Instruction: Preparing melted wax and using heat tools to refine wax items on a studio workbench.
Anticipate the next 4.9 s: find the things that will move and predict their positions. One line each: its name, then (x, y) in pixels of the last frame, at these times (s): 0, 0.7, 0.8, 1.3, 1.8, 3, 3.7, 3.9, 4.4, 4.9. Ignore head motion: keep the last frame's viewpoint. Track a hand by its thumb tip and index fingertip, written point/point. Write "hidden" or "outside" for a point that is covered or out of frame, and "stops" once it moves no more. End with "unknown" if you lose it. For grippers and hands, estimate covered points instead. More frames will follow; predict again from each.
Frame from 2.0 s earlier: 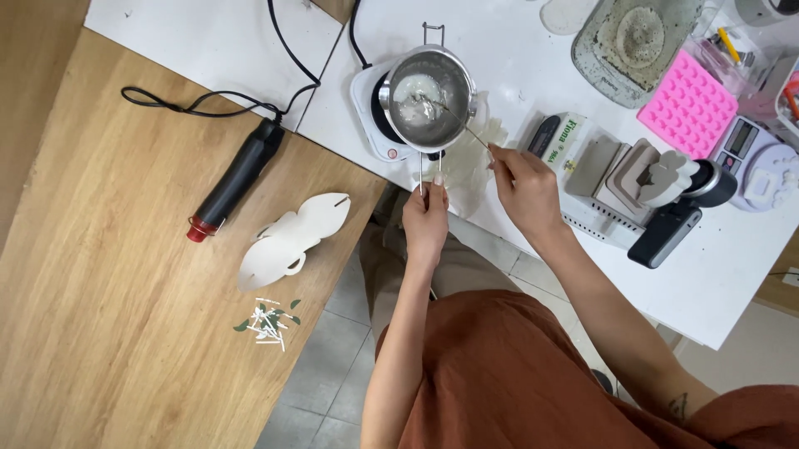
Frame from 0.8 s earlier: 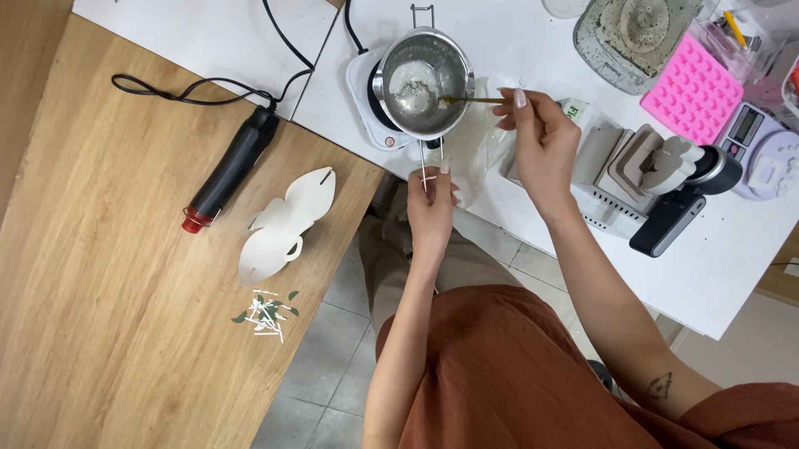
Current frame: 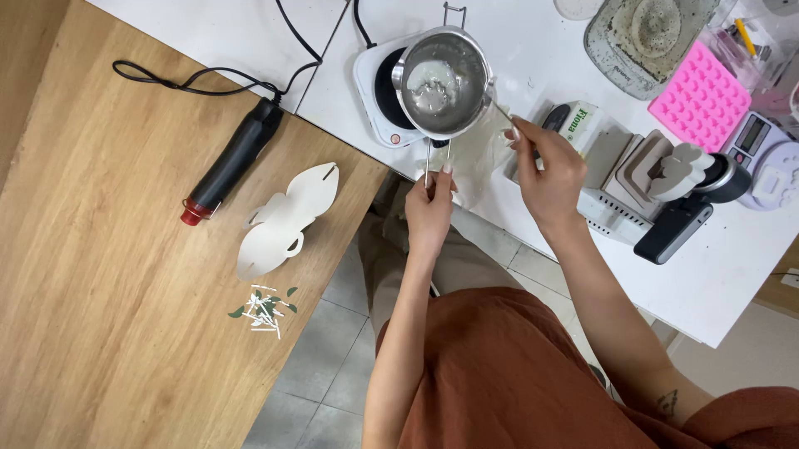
gold long-handled spoon: (502, 111) (488, 96) (486, 91) (496, 100) (483, 95) (470, 92) (473, 86) (478, 86) (483, 93) (485, 95)
left hand: (445, 166)/(450, 186) (444, 160)/(448, 179) (442, 169)/(434, 174) (344, 210)/(329, 180) (335, 208)/(332, 175) (352, 205)/(337, 181) (350, 205)/(337, 179) (350, 201)/(336, 176) (433, 169)/(446, 173) (446, 170)/(452, 190)
right hand: (517, 132)/(513, 119) (523, 124)/(518, 117) (521, 118)/(515, 115) (540, 93)/(529, 96) (526, 80)/(511, 83) (503, 86)/(494, 88) (516, 72)/(499, 80) (514, 77)/(501, 80) (520, 82)/(506, 86) (521, 88)/(508, 92)

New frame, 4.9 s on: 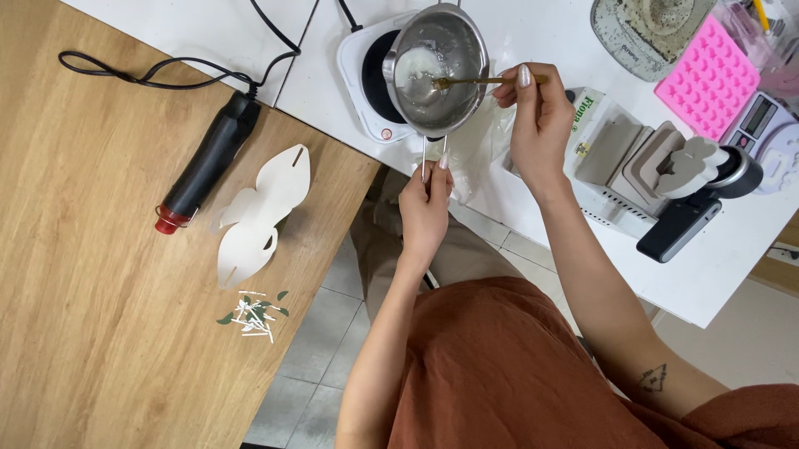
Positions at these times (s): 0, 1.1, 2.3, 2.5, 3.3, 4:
gold long-handled spoon: (484, 81) (493, 75) (367, 247) (366, 240) (350, 211) (341, 203)
steel melting pot: (438, 71) (304, 212) stops
white and green paper box cutout: (262, 215) (262, 215) (228, 225) (224, 227) (220, 231) (218, 232)
left hand: (442, 163)/(449, 184) (396, 173)/(382, 165) (282, 226)/(297, 195) stops
right hand: (524, 73)/(510, 77) (546, 57)/(523, 70) (407, 249)/(391, 248) (403, 244)/(388, 242) (381, 223)/(371, 216) (368, 213)/(361, 206)

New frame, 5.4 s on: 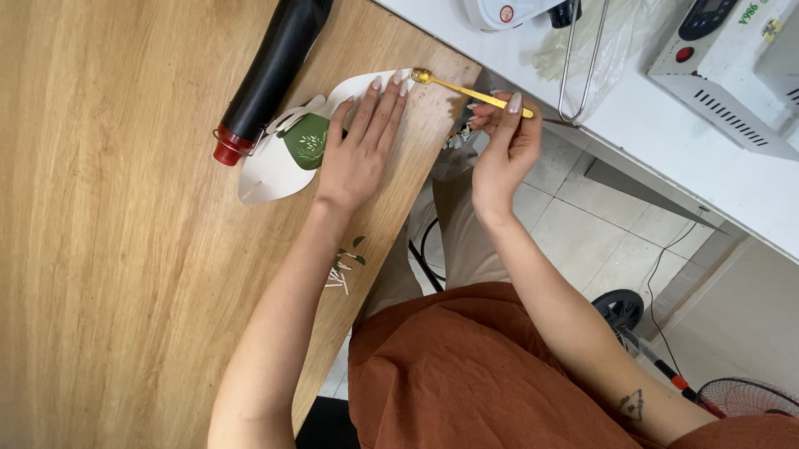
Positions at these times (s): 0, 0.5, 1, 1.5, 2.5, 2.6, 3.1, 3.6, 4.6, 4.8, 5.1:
gold long-handled spoon: (472, 94) (473, 94) (472, 94) (472, 93) (541, 125) (577, 90) outside outside outside outside outside
white and green paper box cutout: (311, 137) (312, 138) (311, 136) (310, 137) (315, 132) (310, 128) (291, 118) (311, 108) (317, 102) (321, 104) (328, 105)
left hand: (378, 137)/(399, 91) (380, 138)/(399, 92) (381, 137)/(399, 92) (379, 139)/(399, 92) (377, 135)/(395, 90) (373, 132)/(389, 87) (400, 134)/(381, 65) (406, 123)/(401, 58) (410, 117)/(408, 56) (410, 119)/(408, 57) (416, 127)/(418, 62)
right hand: (517, 102)/(498, 98) (517, 102)/(499, 97) (516, 103)/(497, 99) (515, 101)/(497, 98) (610, 146)/(580, 138) (657, 122)/(624, 112) outside outside outside outside outside

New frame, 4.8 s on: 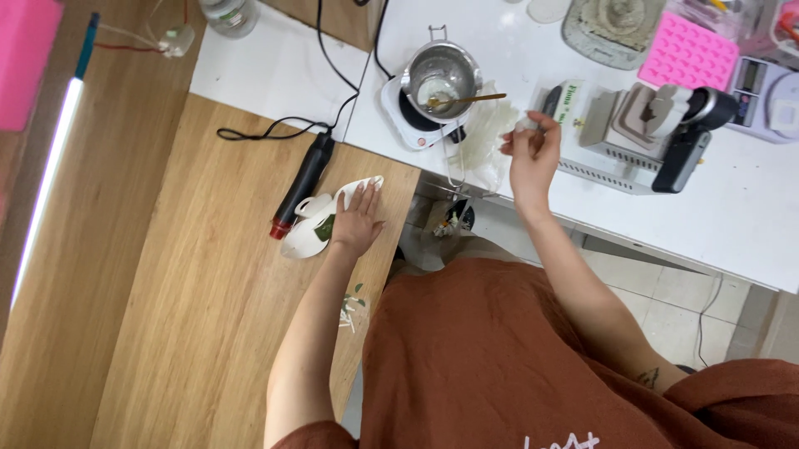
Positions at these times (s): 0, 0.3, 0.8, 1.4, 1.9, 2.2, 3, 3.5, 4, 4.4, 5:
dark handheld fan: (690, 138) (690, 138) (703, 130) (732, 102) (406, 191) (383, 194) (386, 185) stops
right hand: (520, 128)/(528, 116) (632, 155)/(646, 146) (679, 153)/(719, 148) (710, 128)/(731, 141) (411, 220)/(430, 182) (377, 224)/(394, 196) (374, 210)/(394, 189) stops

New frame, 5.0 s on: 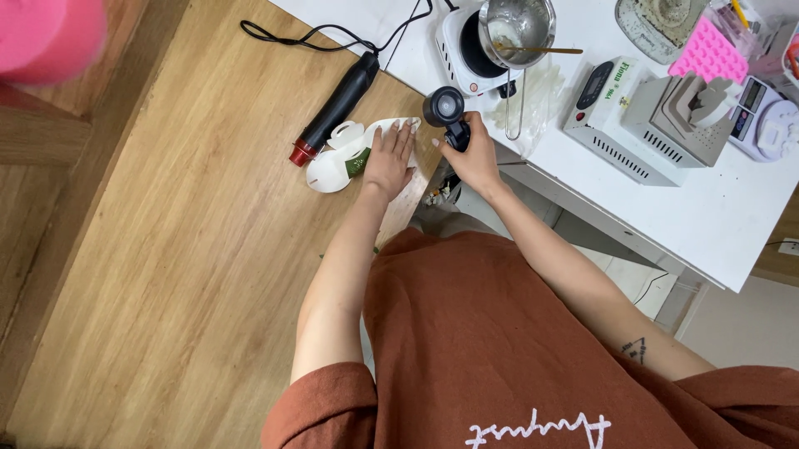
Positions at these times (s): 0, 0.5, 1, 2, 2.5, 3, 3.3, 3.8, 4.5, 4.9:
dark handheld fan: (449, 117) (439, 122) (430, 122) (449, 170) (473, 116) (466, 127) (462, 130) (462, 133) (470, 113) (466, 114)
right hand: (436, 140)/(457, 121) (432, 147)/(453, 121) (425, 150)/(446, 115) (455, 185)/(460, 155) (474, 140)/(489, 109) (471, 150)/(481, 118) (470, 155)/(477, 120) (475, 158)/(479, 119) (474, 137)/(489, 105) (470, 139)/(484, 103)

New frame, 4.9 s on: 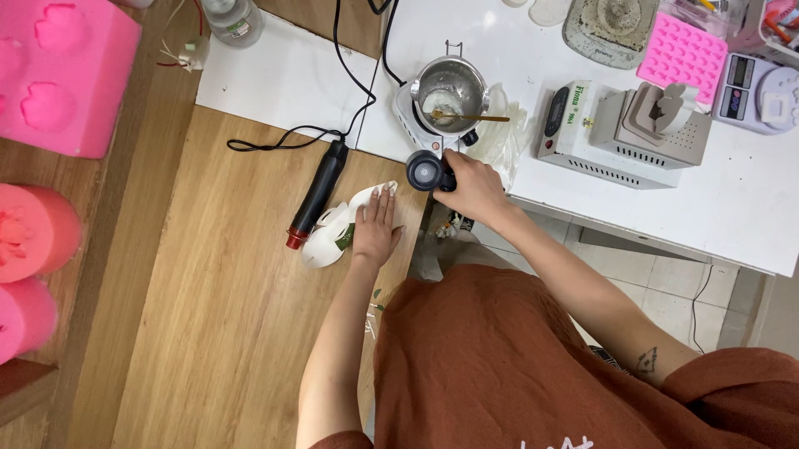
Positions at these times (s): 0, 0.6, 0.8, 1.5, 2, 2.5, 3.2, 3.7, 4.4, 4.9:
dark handheld fan: (431, 172) (416, 242) (419, 200) (430, 184) (418, 198) (426, 197) (420, 182) (397, 180) (421, 171) (435, 161)
white and green paper box cutout: (342, 226) (343, 225) (343, 225) (354, 216) (353, 216) (354, 221) (350, 212) (350, 209) (352, 197) (362, 193)
left hand: (402, 228)/(391, 194) (394, 227)/(390, 190) (402, 225)/(393, 189) (413, 224)/(402, 185) (412, 221)/(402, 187) (412, 223)/(402, 186) (414, 211)/(405, 181) (410, 211)/(397, 183) (405, 211)/(403, 174) (410, 205)/(413, 168)
right hand: (439, 194)/(447, 158) (416, 256)/(428, 225) (402, 219)/(417, 196) (412, 192)/(425, 172) (406, 208)/(415, 189) (410, 210)/(422, 191) (401, 191)/(422, 168) (393, 194)/(412, 166) (415, 185)/(436, 161) (420, 176)/(441, 153)

